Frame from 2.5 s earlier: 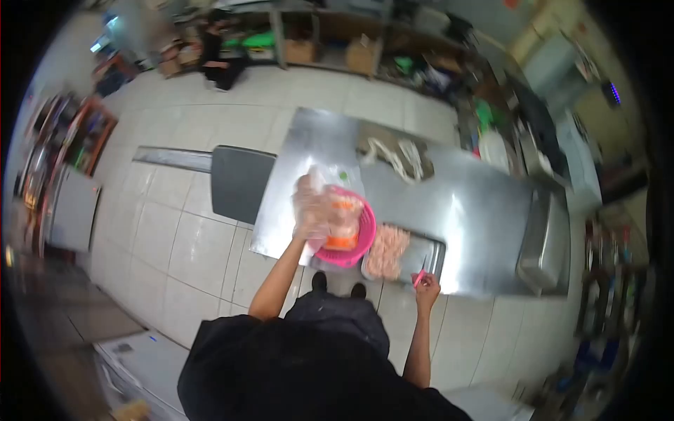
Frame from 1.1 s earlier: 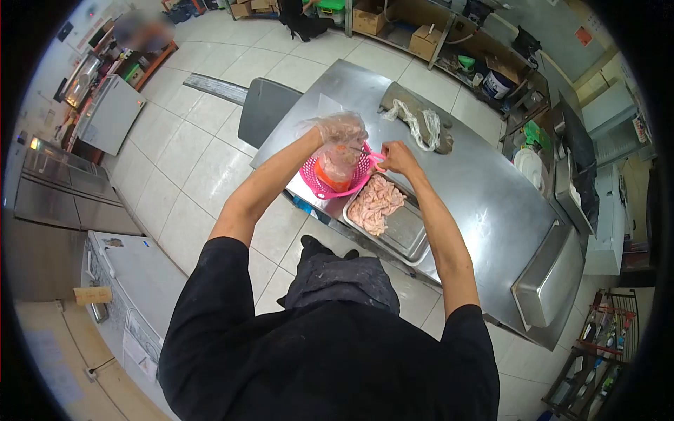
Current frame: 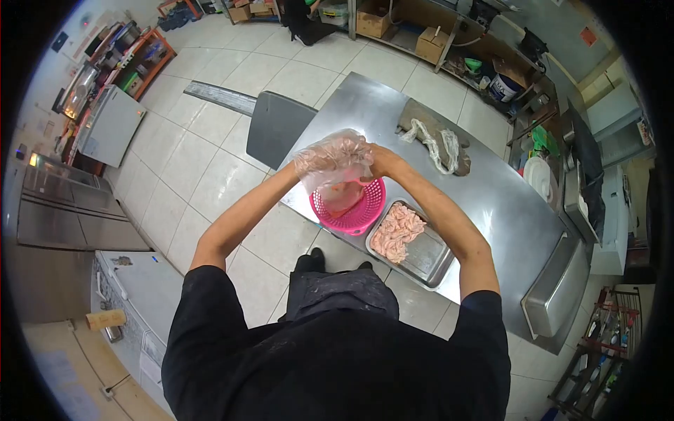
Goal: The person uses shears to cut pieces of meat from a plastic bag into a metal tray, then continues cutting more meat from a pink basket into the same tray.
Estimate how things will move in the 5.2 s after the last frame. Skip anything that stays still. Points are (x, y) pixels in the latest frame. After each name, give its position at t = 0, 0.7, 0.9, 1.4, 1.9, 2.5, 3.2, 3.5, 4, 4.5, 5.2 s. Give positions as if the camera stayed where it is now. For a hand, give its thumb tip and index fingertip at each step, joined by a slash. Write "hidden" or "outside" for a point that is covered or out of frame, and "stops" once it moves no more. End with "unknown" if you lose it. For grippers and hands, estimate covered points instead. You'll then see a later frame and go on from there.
pink-handled scissors: hidden (345, 154) (403, 195) (390, 267) (293, 145) (250, 182) (242, 358) (274, 369) (364, 337) (433, 296) (465, 292)
clear plastic bag: (339, 181) (236, 77) (226, 123) (258, 61) (288, 74) hidden hidden hidden hidden hidden hidden
orange-labelled meat packet: (341, 198) (325, 189) (325, 189) (325, 189) (325, 189) (325, 189) (330, 196) (342, 200) (363, 209) stops
gray trash bin lid: (280, 129) (280, 129) (280, 129) (278, 115) (281, 117) (279, 132) stops
left hand: (354, 166)/(372, 150) (221, 49)/(225, 43) (206, 111)/(210, 106) (247, 61)/(246, 62) (291, 73)/(292, 73) (298, 117)/(309, 111) (313, 183)/(312, 179) (327, 195)/(331, 179) (348, 209)/(347, 201) (348, 207)/(354, 198) (380, 192)/(379, 187)
right hand: (359, 184)/(345, 158) (344, 170)/(355, 149) (392, 195)/(405, 194) (382, 257)/(392, 263) (290, 137)/(296, 153) (252, 170)/(260, 186) (245, 349)/(244, 357) (274, 359)/(274, 367) (357, 329)/(364, 337) (426, 288)/(432, 295) (456, 292)/(466, 290)

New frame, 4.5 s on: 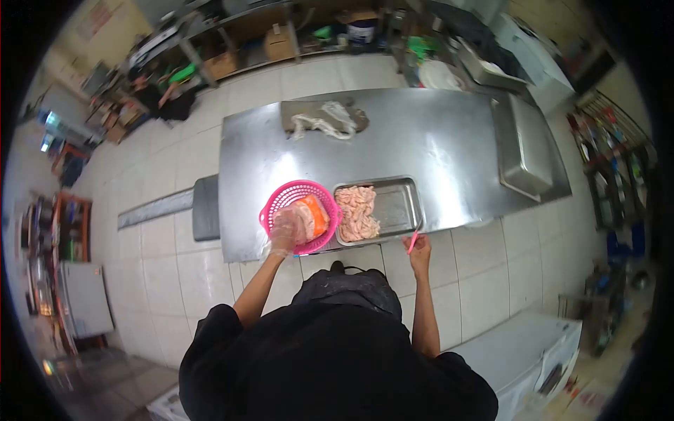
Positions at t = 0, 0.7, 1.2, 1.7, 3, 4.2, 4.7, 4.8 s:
pink-handled scissors: (414, 240) (440, 215) (442, 206) (457, 225) (464, 205) (444, 214) (447, 225) (446, 224)
raw chicken piece: hidden hidden hidden (430, 160) (562, 281) (399, 196) (405, 195) (407, 205)
left hand: (292, 226)/(291, 216) (289, 198)/(286, 195) (407, 184)/(399, 189) (424, 138)/(413, 145) (554, 240)/(550, 228) (391, 201)/(386, 192) (412, 196)/(397, 198) (420, 193)/(410, 200)
right hand: (402, 239)/(413, 240) (432, 222)/(439, 214) (434, 216)/(438, 207) (458, 240)/(455, 229) (465, 221)/(459, 219) (443, 225)/(451, 219) (445, 233)/(453, 227) (445, 232)/(452, 226)

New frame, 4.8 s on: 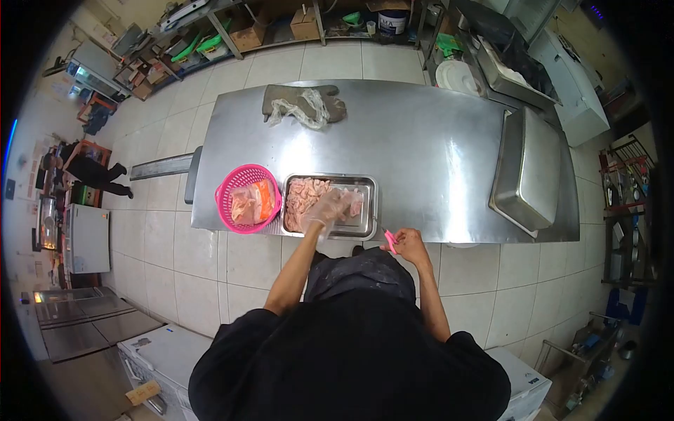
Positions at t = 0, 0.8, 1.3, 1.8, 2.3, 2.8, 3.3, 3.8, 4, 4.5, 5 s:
pink-handled scissors: (389, 238) (354, 209) (337, 226) (313, 240) (303, 241) (318, 245) (313, 241) (320, 234) (323, 233) (322, 234) (317, 226)
raw chicken piece: hidden (339, 186) (321, 195) (297, 201) (288, 218) (295, 219) (299, 216) (306, 208) (311, 209) (306, 208) (298, 209)
left hand: (357, 197)/(350, 202) (328, 198)/(324, 182) (318, 195)/(306, 198) (288, 207)/(277, 199) (271, 222)/(281, 197) (301, 222)/(286, 188) (290, 221)/(302, 217) (307, 222)/(304, 217) (312, 221)/(308, 218) (301, 206)/(298, 178) (300, 214)/(309, 207)
right hand: (384, 246)/(397, 241) (344, 221)/(351, 215) (342, 233)/(326, 233) (327, 239)/(300, 249) (298, 258)/(299, 243) (320, 257)/(297, 242) (309, 263)/(305, 245) (313, 239)/(316, 244) (315, 231)/(317, 239) (325, 244)/(309, 242) (310, 234)/(307, 229)

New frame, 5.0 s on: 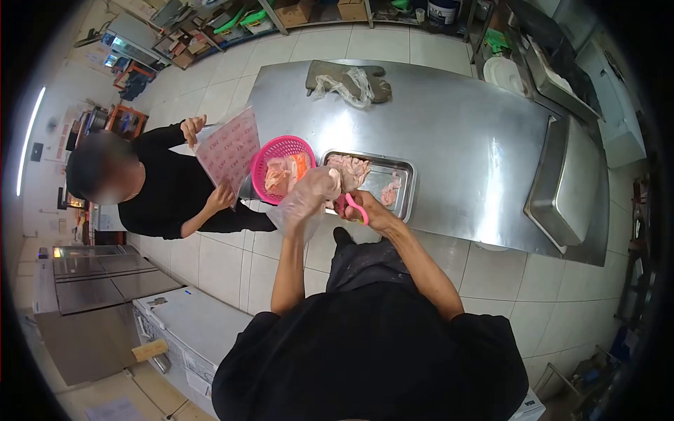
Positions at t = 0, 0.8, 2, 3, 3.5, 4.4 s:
pink-handled scissors: (351, 203) (363, 194) (379, 186) (287, 142) (220, 147) (191, 149)
raw chicken piece: (333, 184) (350, 175) (384, 172) (376, 187) stops
left hand: (335, 189)/(345, 183) (344, 187)/(345, 180) (364, 186)/(367, 174) (327, 207)/(323, 189) (241, 222)/(245, 211) (235, 246)/(238, 239)
right hand: (342, 211)/(340, 206) (354, 196)/(354, 203) (386, 181)/(371, 189) (285, 158)/(294, 146) (221, 158)/(233, 139) (186, 158)/(196, 147)

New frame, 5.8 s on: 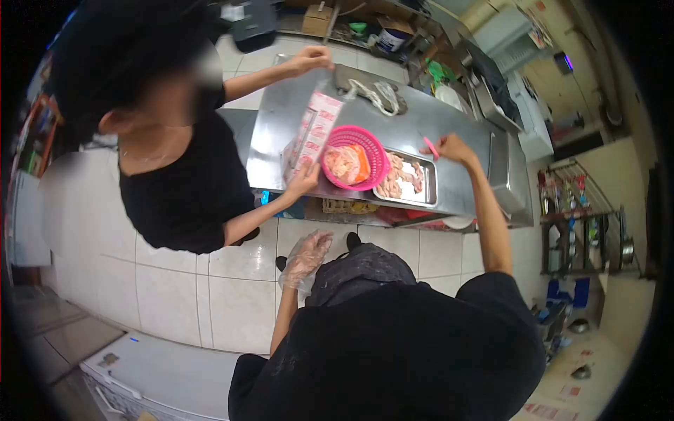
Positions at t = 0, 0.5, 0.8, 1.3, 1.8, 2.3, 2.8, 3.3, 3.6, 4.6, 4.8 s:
pink-handled scissors: (430, 146) (443, 234) (466, 230) (450, 191) (465, 169) (472, 164) (476, 159) (479, 157) (480, 157) (501, 162) (503, 161)
raw chicken piece: hidden hidden hidden (467, 161) (471, 152) (479, 149) (474, 142) (477, 140) (497, 144) (494, 145) (483, 140)
left hand: (326, 245)/(329, 236) (414, 189)/(415, 185) (415, 180)/(418, 175) (472, 162)/(463, 146) (475, 152)/(468, 136) (483, 149)/(480, 147) (477, 149)/(472, 143) (476, 149)/(475, 148) (497, 144)/(488, 135) (499, 149)/(493, 143) (486, 151)/(480, 143)
right hand: (425, 153)/(438, 156) (437, 235)/(437, 239) (460, 230)/(463, 233) (452, 198)/(446, 194) (466, 176)/(462, 169) (475, 172)/(466, 164) (477, 168)/(469, 150) (478, 163)/(474, 158) (477, 167)/(481, 160) (508, 175)/(489, 154) (512, 170)/(489, 154)

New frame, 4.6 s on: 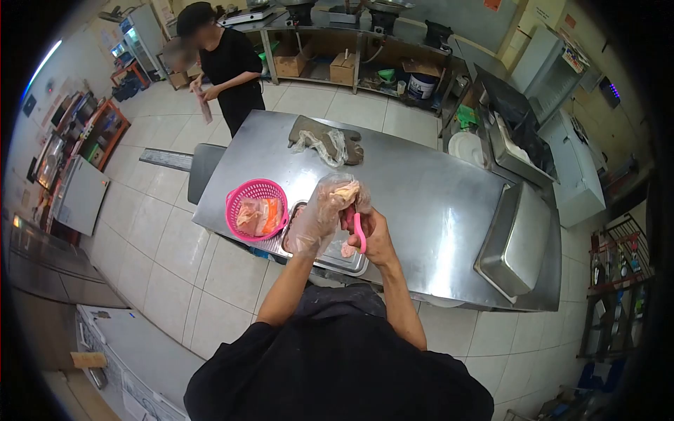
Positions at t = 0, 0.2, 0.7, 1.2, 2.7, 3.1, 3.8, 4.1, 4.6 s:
pink-handled scissors: (356, 221) (359, 220) (361, 215) (356, 223) (341, 213) (379, 204) (382, 270) (366, 266) (354, 235)
raw chicken piece: (345, 193) (350, 188) (352, 190) (346, 206) (331, 203) (333, 230) (347, 242) hidden hidden
left hand: (345, 199)/(355, 191) (349, 205)/(347, 192) (348, 206)/(347, 197) (349, 214)/(345, 209) (337, 208)/(333, 209) (335, 229)/(332, 225) (347, 235)/(341, 231) (347, 220)/(346, 217) (342, 216)/(337, 198)
right hand: (346, 243)/(345, 209) (354, 235)/(347, 208) (354, 220)/(351, 220) (359, 223)/(347, 228) (341, 216)/(337, 220) (367, 209)/(368, 211) (374, 276)/(385, 280) (361, 272)/(364, 270) (349, 240)/(349, 241)

